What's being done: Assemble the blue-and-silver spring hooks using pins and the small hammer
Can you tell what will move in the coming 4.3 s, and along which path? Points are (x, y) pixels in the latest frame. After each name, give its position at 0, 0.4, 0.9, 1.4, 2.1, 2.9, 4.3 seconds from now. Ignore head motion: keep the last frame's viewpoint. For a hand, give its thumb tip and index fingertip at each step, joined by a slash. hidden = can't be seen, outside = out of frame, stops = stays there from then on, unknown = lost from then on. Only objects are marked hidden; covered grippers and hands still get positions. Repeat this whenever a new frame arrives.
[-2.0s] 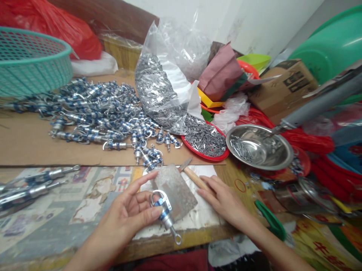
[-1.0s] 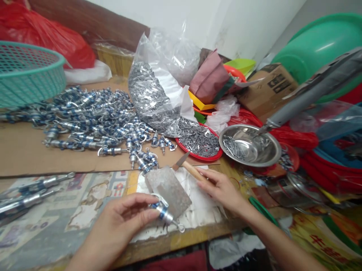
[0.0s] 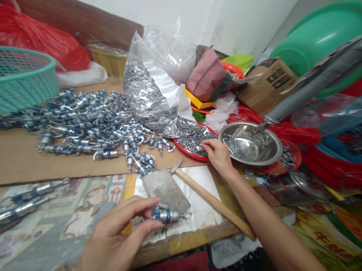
blue-and-silver spring hook: (166, 215) (160, 215) (160, 223) (159, 226) (159, 224) (157, 224) (152, 212)
left hand: (161, 215)/(160, 203) (164, 219)/(160, 194) (155, 231)/(168, 216) (152, 226)/(165, 219) (145, 225)/(157, 224) (153, 212)/(149, 190) (154, 212)/(146, 192)
right hand: (202, 146)/(198, 147) (167, 217)/(166, 215) (169, 223)/(183, 209) (170, 233)/(182, 223) (174, 237)/(160, 239) (194, 144)/(194, 142) (162, 205)/(153, 210)

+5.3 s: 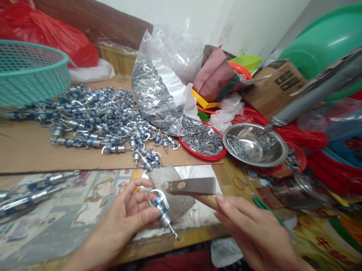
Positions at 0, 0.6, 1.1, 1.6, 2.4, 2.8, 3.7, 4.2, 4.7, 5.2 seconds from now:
small wooden-handled hammer: (218, 204) (212, 191) (224, 202) stops
blue-and-silver spring hook: (163, 214) (104, 208) (47, 202) stops
blue-and-silver spring hook: (115, 150) (115, 150) (122, 151) (143, 140) (164, 198) (163, 197) (170, 207) (165, 211) (162, 216) (163, 214)
right hand: (230, 222)/(207, 202) (205, 192)/(200, 180) (199, 144)/(200, 141) (205, 135)/(205, 133) (173, 191)/(171, 189) (173, 192)/(174, 187) (183, 215)/(171, 219) (196, 161)/(189, 159) (205, 142)/(203, 142) (187, 174)/(182, 175)

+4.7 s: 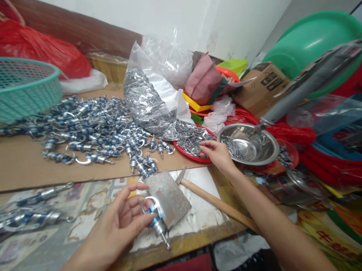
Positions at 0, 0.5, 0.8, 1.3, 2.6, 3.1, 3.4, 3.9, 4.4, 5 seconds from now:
small wooden-handled hammer: (215, 202) (215, 202) (215, 202) (215, 202) (206, 206) (214, 196) stops
blue-and-silver spring hook: (158, 224) (158, 221) (158, 219) (157, 221) (159, 222) (162, 216) (163, 214) (163, 215) (164, 219) (157, 219)
left hand: (154, 209)/(150, 191) (159, 210)/(155, 207) (159, 210)/(151, 204) (157, 211)/(147, 201) (157, 212)/(147, 191) (152, 219)/(152, 218) (151, 224)/(154, 221) (157, 221)/(157, 198) (154, 217)/(158, 220) (157, 225)/(151, 199)
right hand: (199, 145)/(197, 145) (181, 179)/(176, 180) (165, 208)/(163, 212) (156, 205)/(154, 206) (205, 217)/(180, 199) (197, 164)/(192, 164) (196, 145)/(197, 143) (173, 205)/(164, 210) (172, 235)/(164, 226) (167, 233)/(160, 224)

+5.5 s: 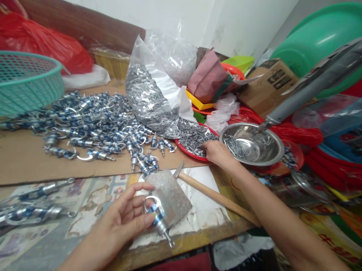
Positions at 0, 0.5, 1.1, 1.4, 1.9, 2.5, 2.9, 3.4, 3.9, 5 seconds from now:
small wooden-handled hammer: (215, 196) (215, 196) (215, 196) (210, 185) (209, 208) (207, 182) (211, 195) stops
blue-and-silver spring hook: (159, 221) (158, 220) (159, 221) (159, 222) (158, 223) (159, 222) (166, 218) (165, 215) (158, 218) hidden
left hand: (158, 209)/(157, 191) (156, 211)/(153, 191) (157, 208)/(152, 190) (157, 209)/(152, 190) (158, 209)/(151, 185) (158, 213)/(157, 206) (158, 216)/(160, 220) (158, 216)/(165, 215) (158, 221)/(169, 215) unknown
right hand: (200, 149)/(201, 145) (167, 207)/(157, 212) (189, 201)/(176, 190) (204, 186)/(200, 180) (215, 218)/(189, 201) (197, 186)/(191, 170) (195, 148)/(196, 147) (192, 160)/(193, 148) (164, 220)/(169, 197) (184, 177)/(178, 178)

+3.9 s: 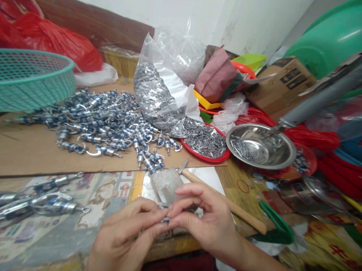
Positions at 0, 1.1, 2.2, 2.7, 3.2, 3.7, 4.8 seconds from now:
small wooden-handled hammer: (221, 197) (221, 197) (221, 197) (221, 197) (208, 188) (229, 207) (224, 199)
right hand: (171, 218)/(177, 195) (191, 177)/(184, 177) (180, 201)/(167, 210) (168, 209)/(162, 214) (190, 182)/(187, 175) (223, 217)/(209, 192) (208, 150)/(205, 147)

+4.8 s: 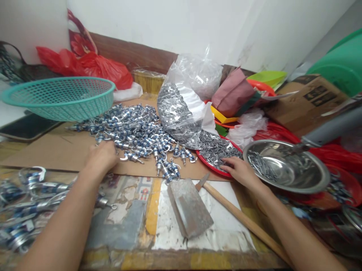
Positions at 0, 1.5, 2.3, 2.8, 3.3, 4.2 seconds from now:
blue-and-silver spring hook: hidden (188, 217) (195, 221) (199, 231) (191, 226) (183, 225)
right hand: (224, 164)/(221, 160) (192, 219)/(187, 226) (198, 242)/(192, 229) (196, 235)/(196, 232) (220, 176)/(216, 177) (179, 209)/(178, 213)

